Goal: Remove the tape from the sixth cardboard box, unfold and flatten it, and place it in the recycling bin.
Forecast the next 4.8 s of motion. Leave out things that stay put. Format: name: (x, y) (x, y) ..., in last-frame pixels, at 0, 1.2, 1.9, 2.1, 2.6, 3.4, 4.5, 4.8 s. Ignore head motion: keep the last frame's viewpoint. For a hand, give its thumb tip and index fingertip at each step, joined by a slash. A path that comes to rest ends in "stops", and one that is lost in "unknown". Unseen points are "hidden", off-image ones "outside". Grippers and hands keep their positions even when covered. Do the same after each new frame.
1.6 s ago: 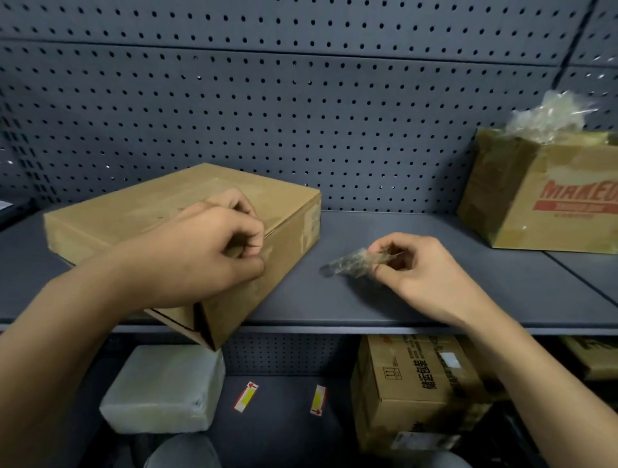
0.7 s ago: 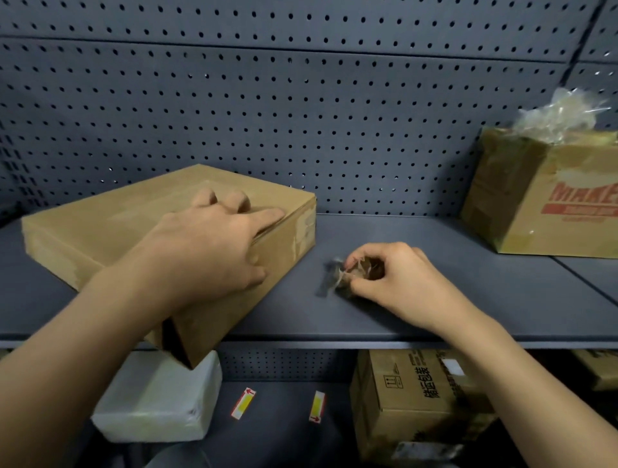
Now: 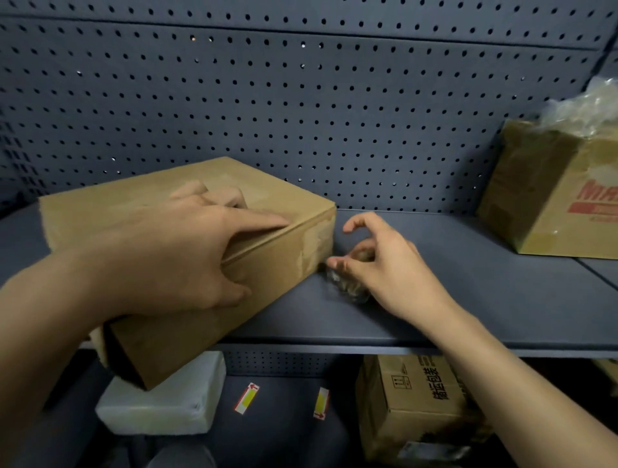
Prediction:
flat plain brown cardboard box: (183, 253) (183, 260) (183, 262) (182, 263) (185, 265) (186, 266) (193, 264) (206, 261)
crumpled wad of clear tape: (350, 281) (346, 261) (346, 260) (345, 261) (345, 259) (348, 254) (364, 253) (368, 250)
left hand: (260, 291)/(303, 201) (284, 275)/(310, 214) (277, 282)/(306, 214) (277, 283)/(306, 214) (279, 283)/(305, 215) (275, 285)/(308, 218) (276, 285)/(308, 215) (269, 294)/(316, 216)
right hand: (326, 256)/(344, 247) (327, 240)/(332, 241) (321, 241)/(331, 242) (323, 239)/(330, 239) (321, 248)/(327, 238) (328, 248)/(336, 252) (374, 230)/(371, 237) (385, 224)/(382, 230)

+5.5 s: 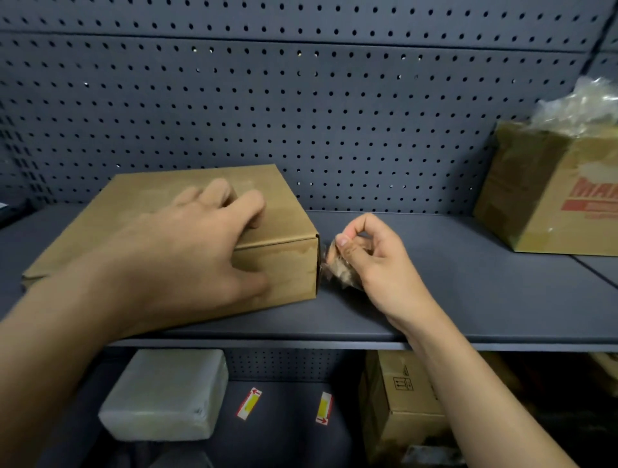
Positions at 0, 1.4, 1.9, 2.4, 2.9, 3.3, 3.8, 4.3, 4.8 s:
flat plain brown cardboard box: (183, 241) (190, 229) (187, 227) (182, 226) (164, 231) (168, 235) (179, 240) (187, 252) (199, 249)
crumpled wad of clear tape: (340, 268) (354, 245) (322, 254) (308, 255) (341, 237) (310, 241) (315, 243) (343, 247) (370, 250)
left hand: (277, 280)/(261, 228) (295, 267)/(299, 231) (295, 272)/(298, 234) (286, 273)/(292, 238) (243, 292)/(260, 241) (286, 242)/(272, 194) (271, 260)/(277, 196) (245, 289)/(282, 219) (223, 298)/(272, 237)
right hand: (341, 236)/(344, 244) (356, 247)/(343, 211) (294, 276)/(304, 218) (304, 246)/(320, 252) (353, 226)/(364, 236) (324, 234)/(322, 236) (295, 240)/(321, 236) (351, 232)/(341, 220) (390, 238)/(370, 237)

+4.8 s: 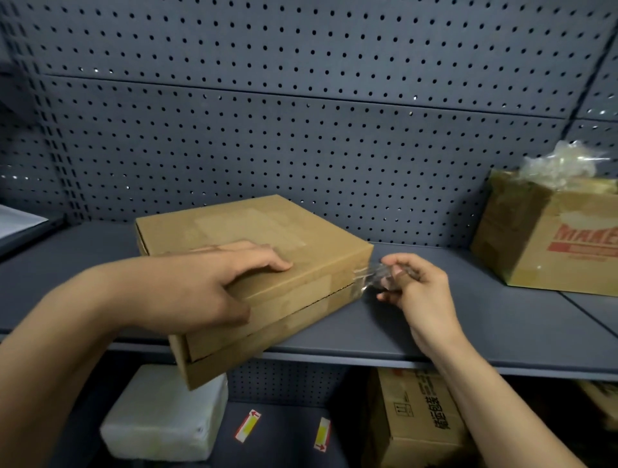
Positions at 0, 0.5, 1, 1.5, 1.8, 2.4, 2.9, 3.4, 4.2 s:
flat plain brown cardboard box: (246, 272) (243, 270) (244, 270) (248, 273) (246, 274) (249, 270) (240, 266) (234, 262) (236, 262)
crumpled wad of clear tape: (380, 278) (365, 286) (350, 291) (359, 289) (367, 289) (372, 265) (366, 287) (351, 292) (350, 296)
left hand: (263, 313)/(305, 264) (247, 303)/(296, 262) (292, 287)/(307, 252) (302, 292)/(308, 254) (292, 298)/(304, 258) (290, 295)/(301, 257) (291, 296)/(296, 255) (345, 271)/(307, 242) (333, 274)/(304, 249)
right hand: (397, 268)/(380, 266) (362, 274)/(354, 267) (343, 289)/(334, 278) (373, 278)/(372, 284) (382, 280)/(378, 287) (385, 259)/(382, 263) (375, 284)/(345, 268) (347, 290)/(341, 264) (361, 292)/(345, 282)

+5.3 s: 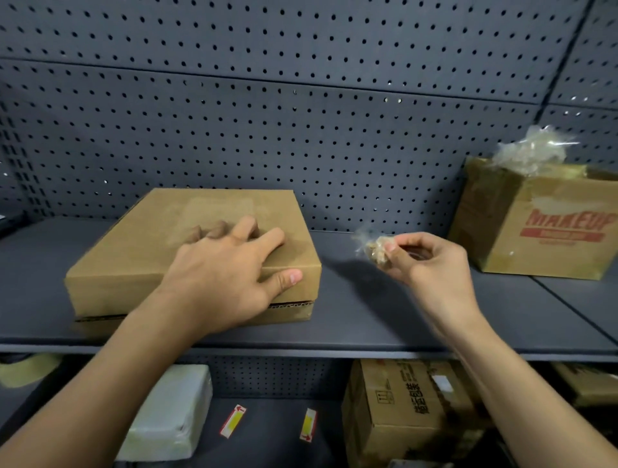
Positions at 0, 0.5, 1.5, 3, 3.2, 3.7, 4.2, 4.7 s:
flat plain brown cardboard box: (205, 256) (226, 258) (299, 245) (306, 250) (303, 254) (298, 257) stops
crumpled wad of clear tape: (379, 250) (356, 255) (554, 127) (577, 151) stops
left hand: (302, 269)/(283, 243) (320, 277)/(307, 235) (404, 271)/(381, 227) (327, 313)/(340, 226) (303, 311)/(310, 234) (279, 298)/(295, 245) (244, 272)/(217, 202) (238, 284)/(169, 194)
right hand: (387, 247)/(385, 247) (376, 249)/(363, 248) (560, 120)/(568, 117) (421, 225)/(420, 201) (368, 321)/(358, 255) (376, 305)/(364, 263) (382, 251)/(378, 266) (356, 298)/(392, 236)

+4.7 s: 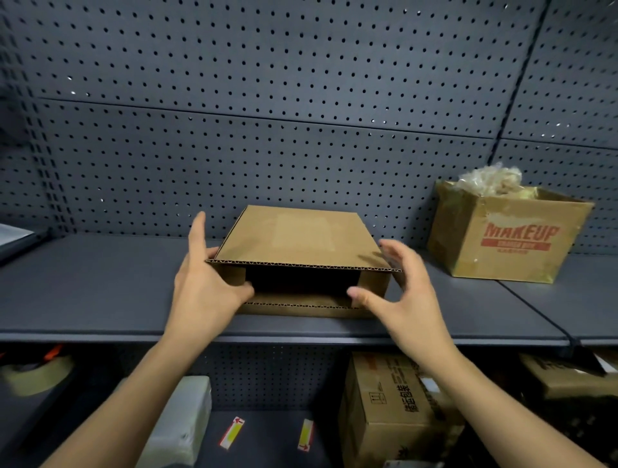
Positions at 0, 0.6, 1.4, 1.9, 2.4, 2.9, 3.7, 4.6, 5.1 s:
flat plain brown cardboard box: (302, 259) (301, 265) (295, 265) (275, 271) (295, 277) (289, 269) (294, 276) (307, 284) (299, 279)
left hand: (252, 283)/(200, 210) (215, 294)/(230, 240) (268, 276)/(270, 232) (331, 294)/(312, 260) (299, 268)/(274, 272) (288, 274)/(309, 251) (321, 346)/(324, 273) (226, 300)/(269, 280) (235, 307)/(236, 267)
right hand: (349, 291)/(376, 243) (385, 298)/(378, 249) (355, 305)/(359, 262) (372, 243)/(373, 229) (373, 243)/(385, 255) (372, 273)/(374, 280) (385, 298)/(366, 244) (394, 315)/(382, 270) (385, 288)/(382, 286)

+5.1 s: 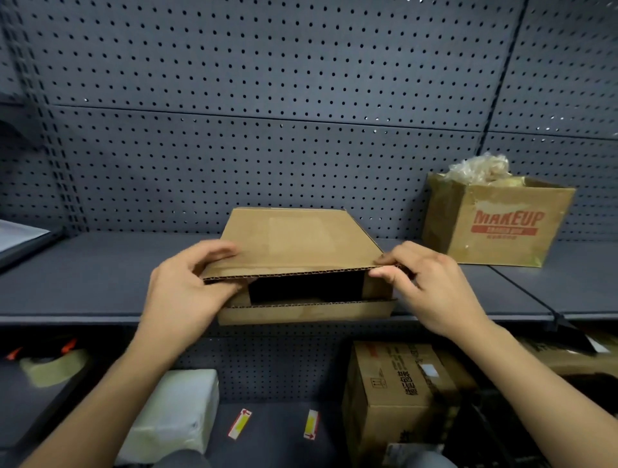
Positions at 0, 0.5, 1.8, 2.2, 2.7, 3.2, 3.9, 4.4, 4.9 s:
flat plain brown cardboard box: (299, 259) (296, 257) (328, 265) (335, 274) (330, 277) (334, 275) (373, 280) (577, 357) outside
left hand: (242, 286)/(243, 249) (252, 293)/(220, 219) (267, 308)/(293, 253) (296, 292)/(310, 272) (294, 291)/(298, 283) (281, 256)/(263, 242) (314, 265)/(283, 235) (502, 314)/(467, 254) outside
right hand: (376, 262)/(376, 265) (348, 288)/(376, 251) (419, 266)/(415, 272) (425, 292)/(405, 276) (385, 270)/(382, 254) (394, 274)/(398, 253) (443, 296)/(445, 255) outside outside

